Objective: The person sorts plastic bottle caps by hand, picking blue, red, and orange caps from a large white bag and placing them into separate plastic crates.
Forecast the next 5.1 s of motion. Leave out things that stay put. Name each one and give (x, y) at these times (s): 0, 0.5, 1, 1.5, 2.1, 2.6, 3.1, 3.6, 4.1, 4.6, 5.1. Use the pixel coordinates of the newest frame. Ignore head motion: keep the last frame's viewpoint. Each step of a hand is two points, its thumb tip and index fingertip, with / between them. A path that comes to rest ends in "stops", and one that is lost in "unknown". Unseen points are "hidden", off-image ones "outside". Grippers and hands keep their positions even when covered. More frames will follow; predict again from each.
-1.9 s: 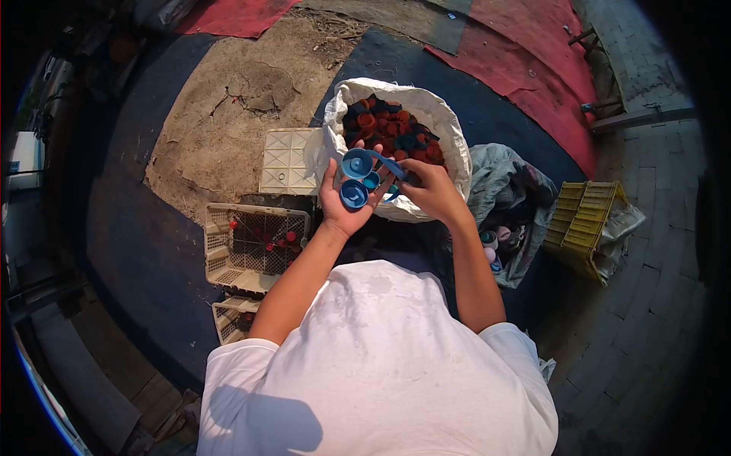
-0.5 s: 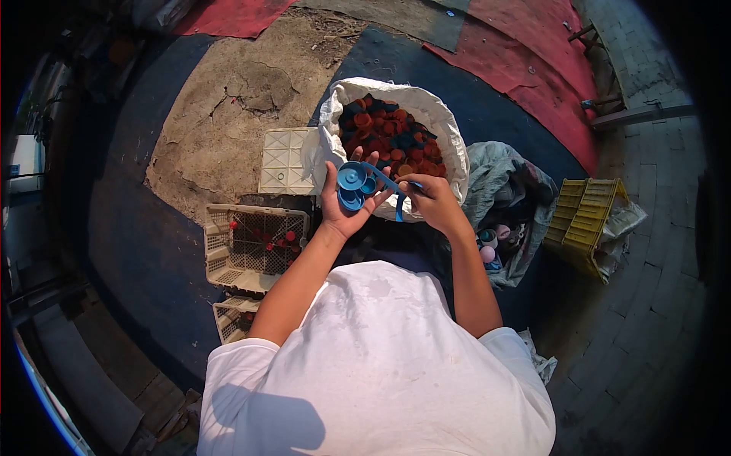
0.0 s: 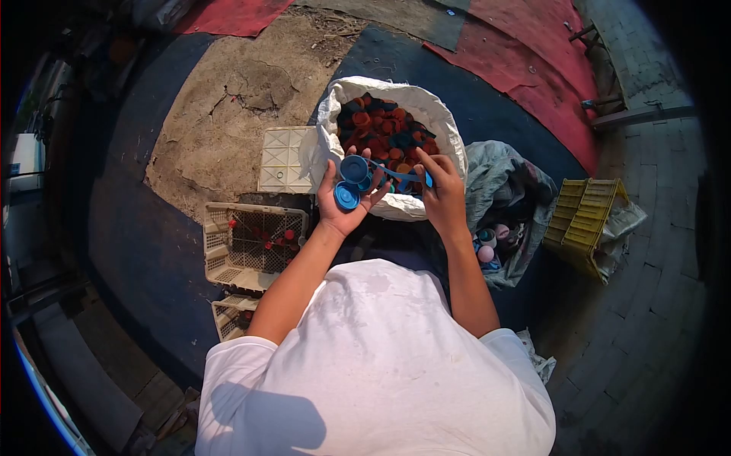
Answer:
bunch of blue plastic caps with straps: (353, 182) (350, 183) (350, 186) (348, 192) (348, 196) (354, 190) (356, 186) (349, 183) (346, 186) stops
right hand: (419, 177)/(417, 152) (429, 165)/(427, 143) (442, 158)/(449, 152) (441, 156)/(435, 138) (360, 203)/(337, 173) (371, 189)/(354, 168) (376, 170)/(371, 157) (360, 170)/(358, 154) (415, 145)/(418, 138) (415, 139)/(418, 133) (417, 138)/(421, 135)

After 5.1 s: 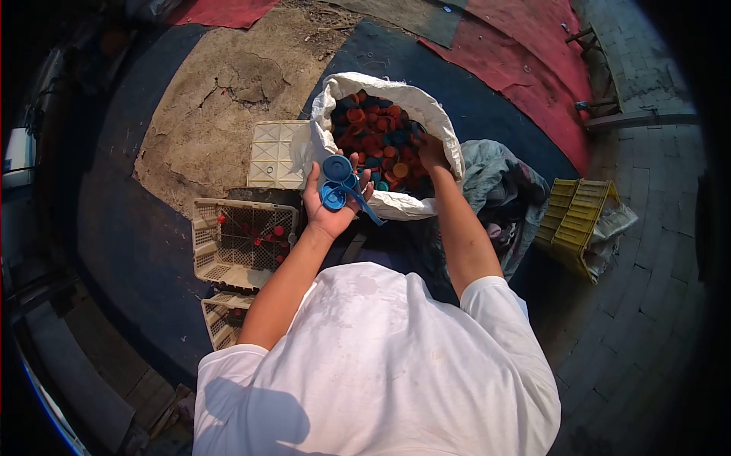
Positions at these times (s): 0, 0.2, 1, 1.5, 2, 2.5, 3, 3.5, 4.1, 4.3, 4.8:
bunch of blue plastic caps with straps: (337, 182) (336, 181) (341, 173) (340, 174) (340, 174) (346, 170) (345, 170) (348, 170) (348, 169) (349, 168) (353, 174)
large light blue cap with loop: hidden hidden hidden hidden hidden hidden hidden hidden (415, 139) (413, 142) (371, 166)
right hand: (412, 136)/(416, 133) (412, 134)/(417, 135) (360, 201)/(360, 185) (415, 144)/(425, 134) (417, 140)/(422, 135) (369, 176)/(368, 157) (371, 169)/(372, 163) (413, 147)/(415, 136) (418, 136)/(423, 129) (425, 140)/(418, 144) (392, 150)/(375, 153)

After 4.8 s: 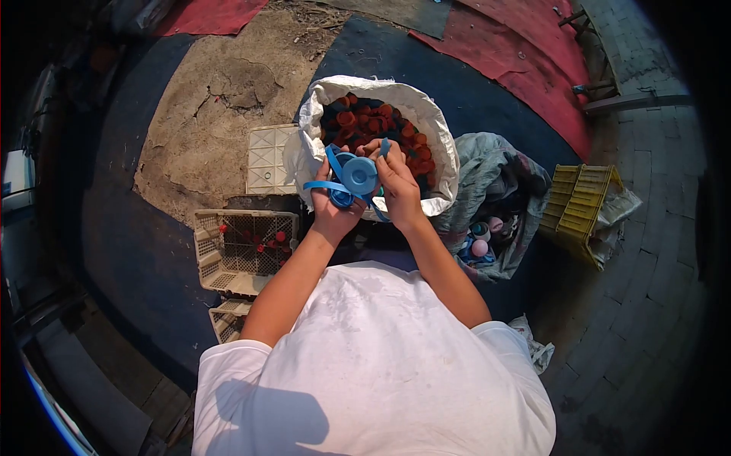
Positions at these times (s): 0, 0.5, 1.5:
bunch of blue plastic caps with straps: (344, 182) (342, 178) (275, 216)
large light blue cap with loop: (360, 176) (345, 173) hidden
left hand: (323, 160)/(342, 150) (325, 162)/(348, 154) (254, 216)/(266, 191)
right hand: (380, 158)/(363, 162) (350, 154)/(359, 141) (266, 199)/(268, 173)

